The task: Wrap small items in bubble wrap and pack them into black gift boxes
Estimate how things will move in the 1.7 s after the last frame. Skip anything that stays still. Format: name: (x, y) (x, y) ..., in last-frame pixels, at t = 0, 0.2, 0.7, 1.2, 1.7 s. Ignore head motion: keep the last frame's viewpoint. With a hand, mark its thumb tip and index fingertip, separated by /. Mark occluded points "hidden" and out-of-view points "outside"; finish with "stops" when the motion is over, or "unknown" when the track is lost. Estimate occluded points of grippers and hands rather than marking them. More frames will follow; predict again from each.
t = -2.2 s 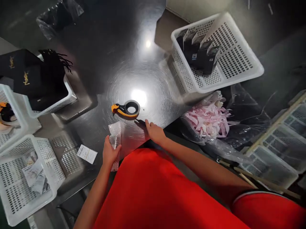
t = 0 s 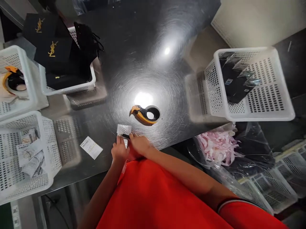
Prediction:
black utility knife: (127, 137) (126, 135) (127, 136) (164, 134) (192, 126)
small bubble-wrapped packet: (124, 144) (123, 144) (124, 144) (121, 152) (135, 145)
left hand: (127, 145)/(122, 137) (126, 146)/(122, 138) (126, 144)/(123, 140) (124, 143)/(117, 140) (135, 152)/(131, 146)
right hand: (132, 139)/(131, 137) (131, 138)/(130, 137) (133, 139)/(131, 137) (167, 139)/(166, 135) (137, 140)/(136, 141)

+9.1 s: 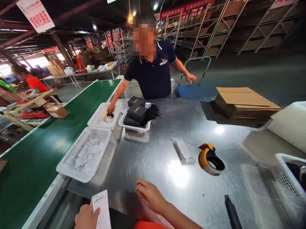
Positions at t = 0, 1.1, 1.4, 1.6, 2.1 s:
white shipping label strip: (101, 211) (156, 173) stops
left hand: (98, 208)/(97, 215) (159, 158)/(151, 146) (160, 159)/(157, 154) (160, 159)/(157, 155) (160, 157)/(157, 153)
right hand: (140, 193)/(134, 191) (163, 189)/(154, 188) (164, 190)/(155, 189) (163, 193)/(153, 191) (165, 194)/(154, 193)

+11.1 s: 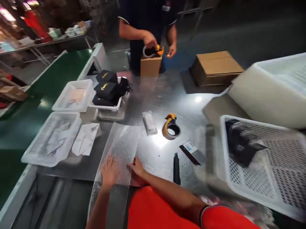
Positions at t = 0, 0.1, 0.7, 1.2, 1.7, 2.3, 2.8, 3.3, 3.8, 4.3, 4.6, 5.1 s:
small black box with white and blue label: (190, 152) (190, 152) (184, 150) (121, 139) (117, 138) stops

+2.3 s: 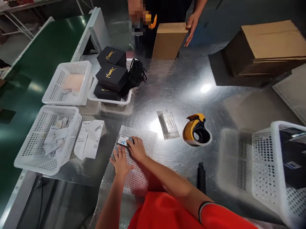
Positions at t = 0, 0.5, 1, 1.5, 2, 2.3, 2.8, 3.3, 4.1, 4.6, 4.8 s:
black utility knife: (201, 178) (201, 178) (201, 178) (201, 178) (201, 178) (201, 178) (200, 188) (204, 176) (140, 161) stops
long bubble wrap sheet: (127, 173) (127, 172) (127, 172) (126, 173) (124, 174) (124, 172) (125, 174) (126, 184) (115, 210) (114, 204) (113, 204)
left hand: (132, 164)/(123, 147) (132, 164)/(123, 147) (132, 165)/(123, 147) (133, 165)/(123, 147) (132, 164)/(123, 147) (132, 164)/(123, 147) (135, 173)/(130, 164) (148, 195)/(143, 182) (150, 191)/(143, 178) (148, 191)/(143, 180) (148, 190)/(142, 177)
right hand: (130, 146)/(127, 141) (130, 146)/(126, 140) (130, 146)/(127, 140) (130, 146)/(126, 140) (129, 147)/(126, 140) (145, 151)/(142, 145) (192, 169)/(193, 163) (203, 176)/(203, 177) (137, 178)/(137, 170) stops

